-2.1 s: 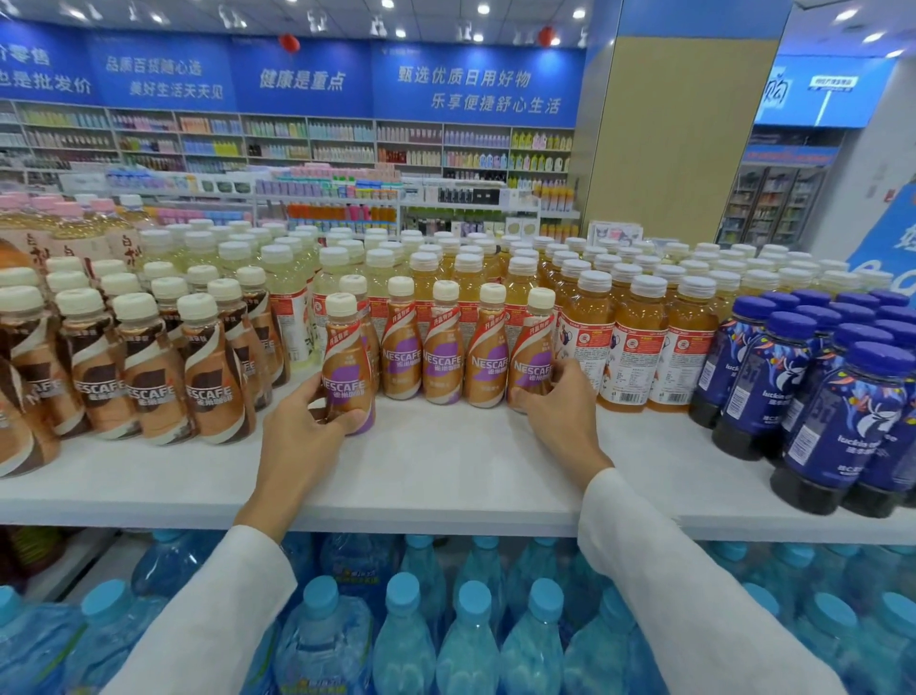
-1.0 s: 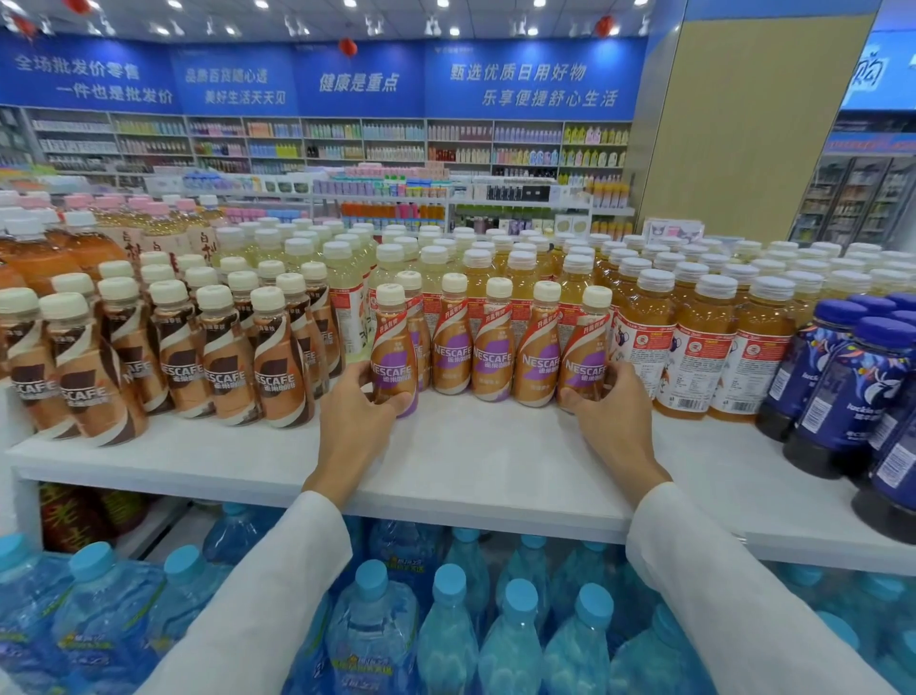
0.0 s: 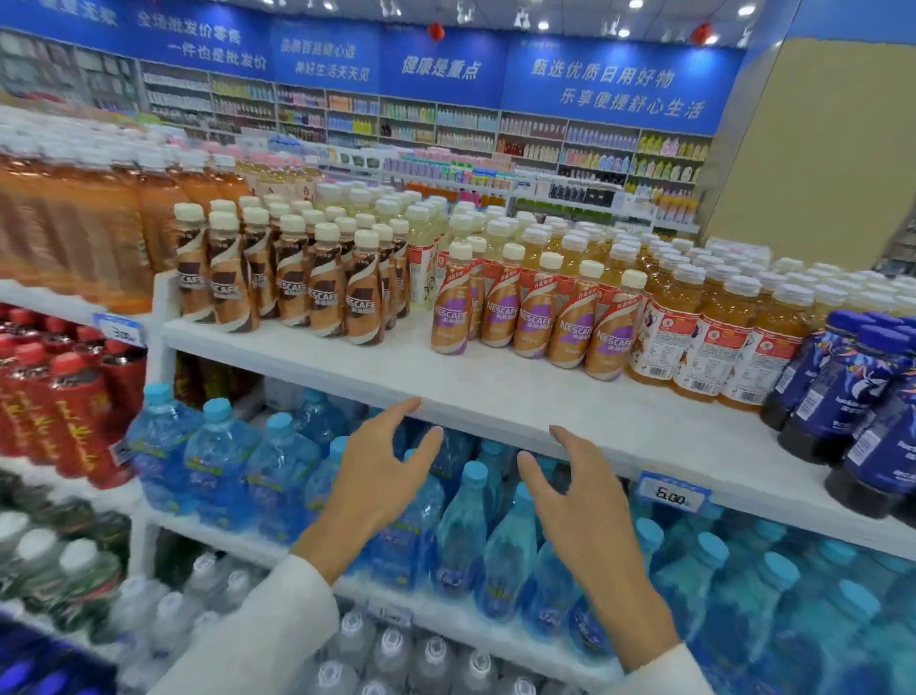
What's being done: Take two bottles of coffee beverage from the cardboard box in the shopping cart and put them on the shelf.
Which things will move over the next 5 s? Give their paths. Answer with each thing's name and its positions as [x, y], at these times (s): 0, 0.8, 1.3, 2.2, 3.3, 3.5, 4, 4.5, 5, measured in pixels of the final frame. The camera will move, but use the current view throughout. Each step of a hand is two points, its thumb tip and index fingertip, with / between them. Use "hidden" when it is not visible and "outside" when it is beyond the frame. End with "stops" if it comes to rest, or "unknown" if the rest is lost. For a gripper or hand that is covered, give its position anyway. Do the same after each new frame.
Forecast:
purple-label Nescafe coffee bottle: hidden outside outside outside outside outside outside [429, 403] [515, 344]
purple-label Nescafe coffee bottle: hidden outside outside outside outside outside [66, 585] [497, 403] [577, 356]
left hand: [435, 425]/[416, 393] outside outside outside outside outside outside/[7, 613] [455, 446]/[438, 406] [532, 375]/[507, 329]
right hand: [527, 452]/[552, 419] outside outside outside outside outside outside/[64, 594] [461, 424]/[495, 415] [543, 366]/[579, 350]

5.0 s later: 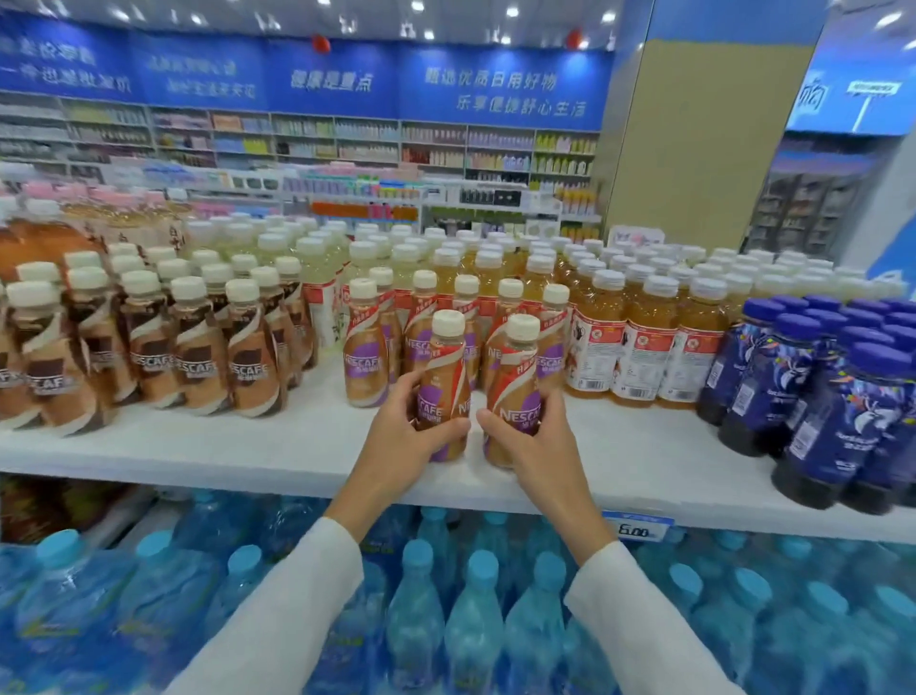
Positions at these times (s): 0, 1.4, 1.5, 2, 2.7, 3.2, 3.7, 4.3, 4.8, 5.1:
purple-label Nescafe coffee bottle: [444, 387] [459, 386] [460, 387] [426, 367] [412, 347] stops
purple-label Nescafe coffee bottle: [514, 390] [516, 391] [515, 392] [478, 374] [459, 354] stops
left hand: [469, 420]/[433, 369] [483, 441]/[445, 390] [483, 438]/[442, 389] [448, 410]/[405, 382] [433, 385]/[392, 366] [431, 380]/[393, 364] [430, 379]/[393, 370] [431, 381]/[394, 371] [348, 493]/[325, 472] outside
right hand: [478, 410]/[515, 382] [486, 440]/[525, 400] [488, 441]/[529, 400] [447, 416]/[489, 391] [436, 389]/[471, 370] [437, 384]/[472, 363] [437, 383]/[471, 363] [435, 386]/[477, 362] [403, 502]/[416, 459] outside/[204, 668]

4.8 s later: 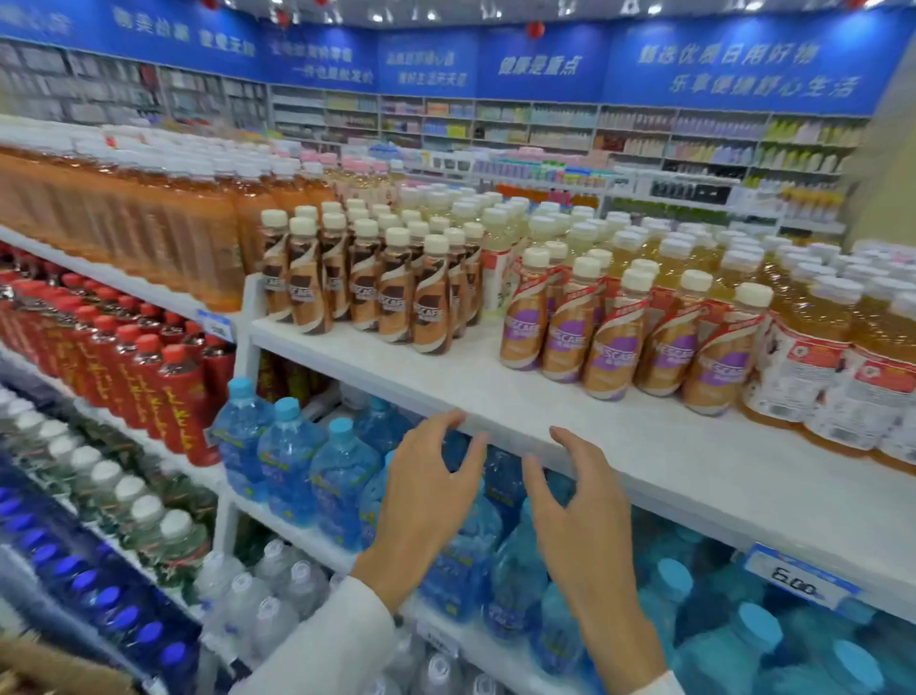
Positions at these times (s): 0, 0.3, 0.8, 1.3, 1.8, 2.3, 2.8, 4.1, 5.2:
purple-label Nescafe coffee bottle: hidden outside outside outside outside outside outside outside [551, 419]
purple-label Nescafe coffee bottle: hidden outside outside outside outside outside outside [89, 583] [636, 451]
left hand: [481, 434]/[464, 412] [274, 558]/[273, 533] outside outside outside outside outside outside [565, 469]/[559, 450]
right hand: [527, 456]/[548, 423] [335, 561]/[351, 527] outside outside outside outside outside outside/[45, 582] [589, 474]/[624, 444]

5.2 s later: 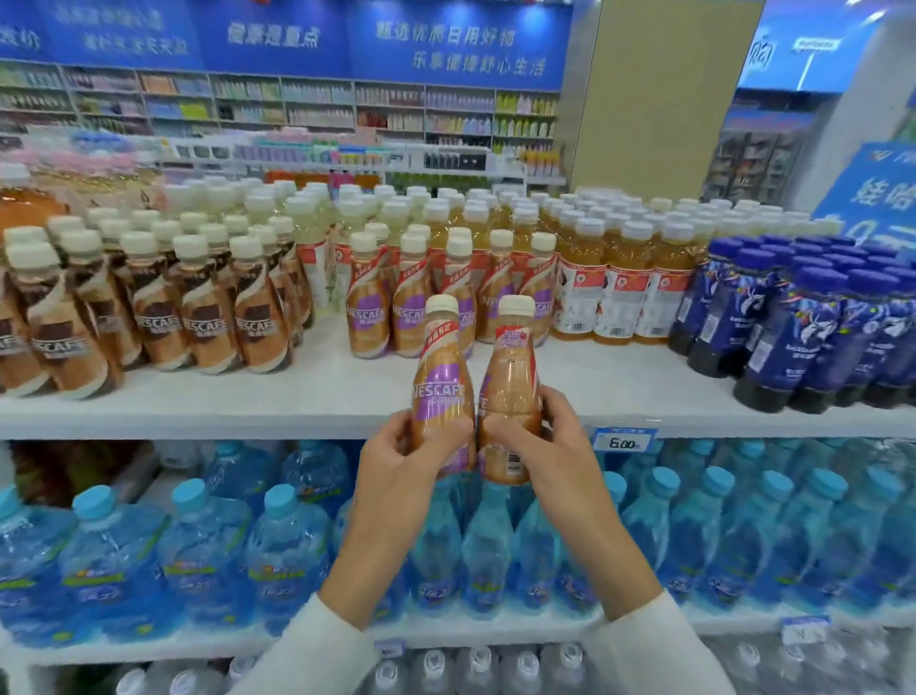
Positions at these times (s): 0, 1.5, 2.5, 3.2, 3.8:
purple-label Nescafe coffee bottle: [442, 387] [476, 327] [508, 307] [510, 296] [510, 295]
purple-label Nescafe coffee bottle: [510, 390] [521, 331] [549, 314] [545, 303] [545, 302]
left hand: [468, 426]/[455, 412] [493, 381]/[449, 344] [522, 355]/[484, 329] [514, 343]/[481, 321] [513, 340]/[480, 320]
right hand: [487, 422]/[504, 387] [498, 378]/[521, 338] [528, 352]/[550, 322] [525, 339]/[550, 310] [525, 338]/[552, 310]

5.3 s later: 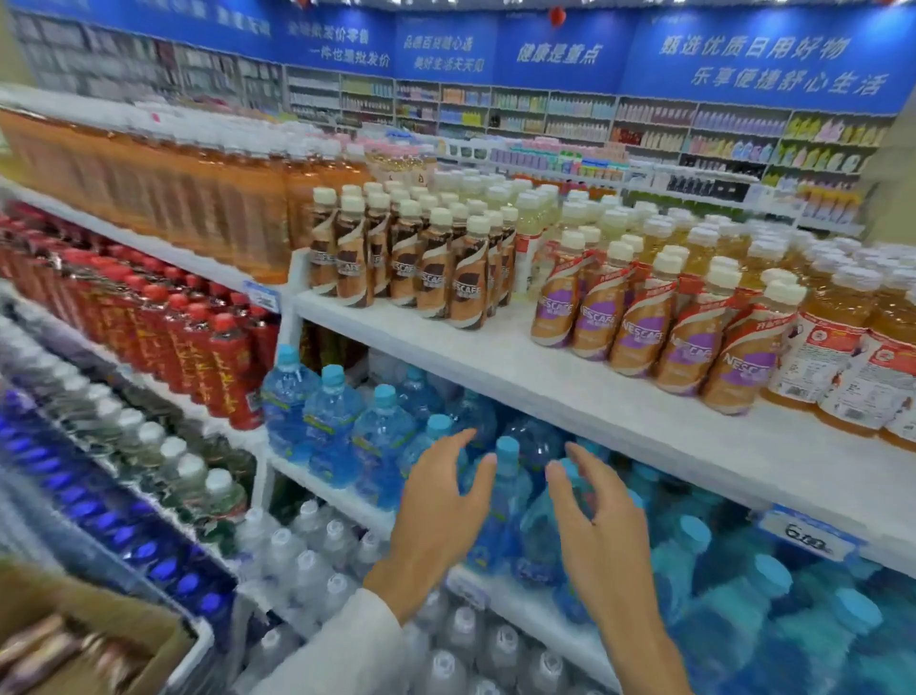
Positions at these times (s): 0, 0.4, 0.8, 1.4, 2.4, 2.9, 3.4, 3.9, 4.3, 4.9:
purple-label Nescafe coffee bottle: hidden outside outside outside outside outside outside outside outside [296, 476]
purple-label Nescafe coffee bottle: hidden outside outside outside outside outside outside outside outside [375, 494]
left hand: [478, 459]/[462, 431] [85, 690]/[93, 662] outside outside outside outside outside outside outside [284, 504]/[295, 498]
right hand: [537, 472]/[549, 447] [213, 630]/[231, 610] outside [48, 691]/[62, 693] outside outside outside outside outside [345, 523]/[364, 517]

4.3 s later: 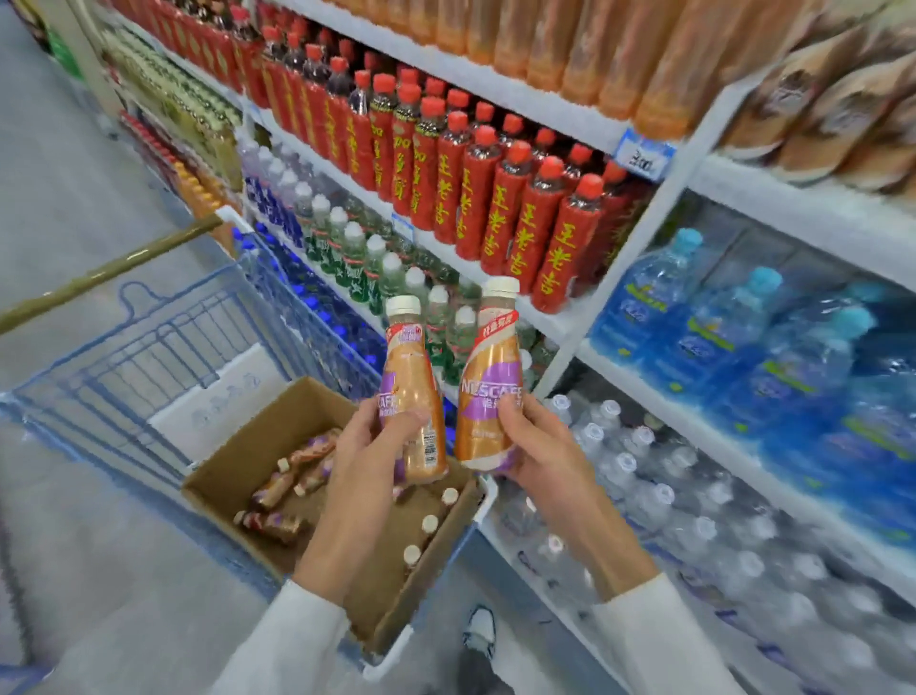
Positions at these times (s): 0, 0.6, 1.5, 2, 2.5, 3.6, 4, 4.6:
purple-label Nescafe coffee bottle: [411, 391] outside outside outside outside outside outside outside
purple-label Nescafe coffee bottle: [490, 377] outside outside outside outside outside outside outside
left hand: [423, 415]/[425, 402] outside outside outside outside outside outside outside
right hand: [488, 404]/[473, 392] outside outside outside outside outside outside outside

